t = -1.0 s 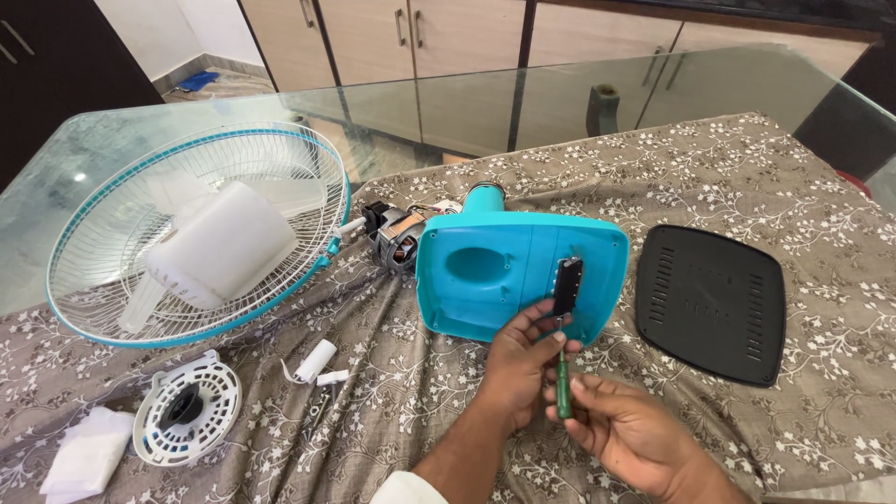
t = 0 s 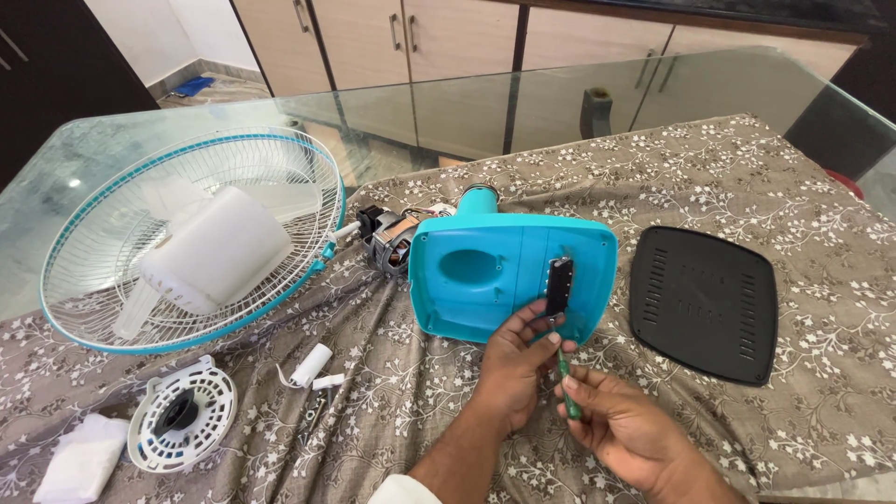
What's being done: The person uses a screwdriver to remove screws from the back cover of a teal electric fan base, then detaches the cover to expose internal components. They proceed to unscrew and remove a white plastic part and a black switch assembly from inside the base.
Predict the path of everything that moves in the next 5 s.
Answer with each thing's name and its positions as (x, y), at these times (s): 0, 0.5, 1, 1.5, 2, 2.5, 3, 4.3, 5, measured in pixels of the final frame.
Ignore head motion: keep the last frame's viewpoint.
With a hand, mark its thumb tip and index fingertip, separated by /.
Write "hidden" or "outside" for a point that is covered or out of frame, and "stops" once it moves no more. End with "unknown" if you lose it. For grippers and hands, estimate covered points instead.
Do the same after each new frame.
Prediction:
green-handled screwdriver: (566, 378) (567, 372) (618, 317) (604, 325) stops
small metal screw: hidden (552, 320) (548, 321) hidden hidden hidden hidden hidden (537, 429)
left hand: (557, 336)/(548, 305) (546, 331)/(544, 302) (550, 327)/(553, 321) (555, 319)/(563, 330) (543, 319)/(562, 328) (557, 315)/(566, 326) (545, 316)/(565, 328) (555, 328)/(563, 337) (558, 429)/(561, 419)
right hand: (574, 377)/(561, 379) (569, 386)/(560, 383) (591, 321)/(608, 314) (590, 325)/(604, 319) (594, 324)/(605, 315) (593, 323)/(604, 317) (595, 323)/(605, 316) (595, 324)/(605, 319) (587, 327)/(599, 327)

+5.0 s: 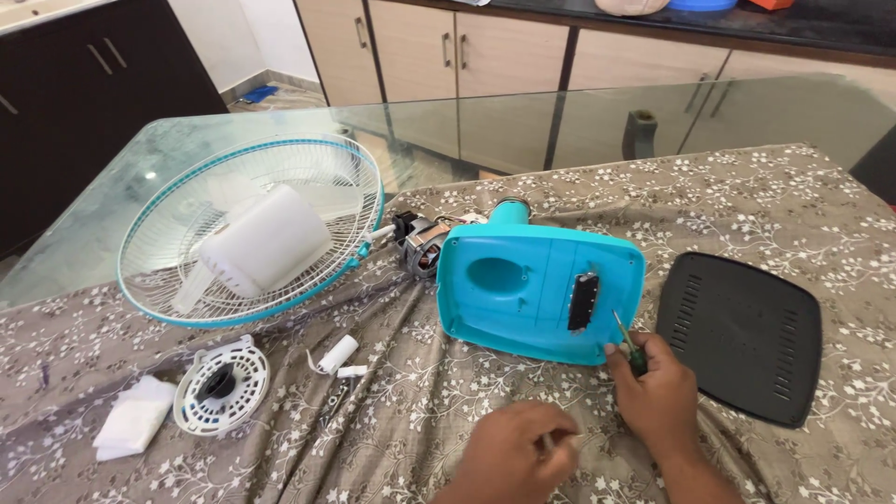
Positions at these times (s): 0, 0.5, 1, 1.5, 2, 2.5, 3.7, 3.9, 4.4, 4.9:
green-handled screwdriver: (631, 349) (630, 350) (630, 352) (636, 352) (646, 343) (628, 355) (619, 337) (619, 336) (623, 331) (621, 317)
left hand: (569, 443)/(573, 435) (370, 392)/(367, 381) (371, 394)/(367, 380) (384, 394)/(373, 383) (484, 371)/(475, 352) (575, 367)/(575, 313) (595, 312)/(600, 263) (593, 311)/(599, 265) stops
right hand: (610, 347)/(622, 349) (607, 351)/(622, 350) (608, 353)/(622, 350) (610, 352)/(628, 347) (634, 353)/(630, 342) (639, 352)/(614, 348) (628, 323)/(597, 321) (628, 323)/(598, 322) (626, 315)/(604, 319) (611, 325)/(618, 318)

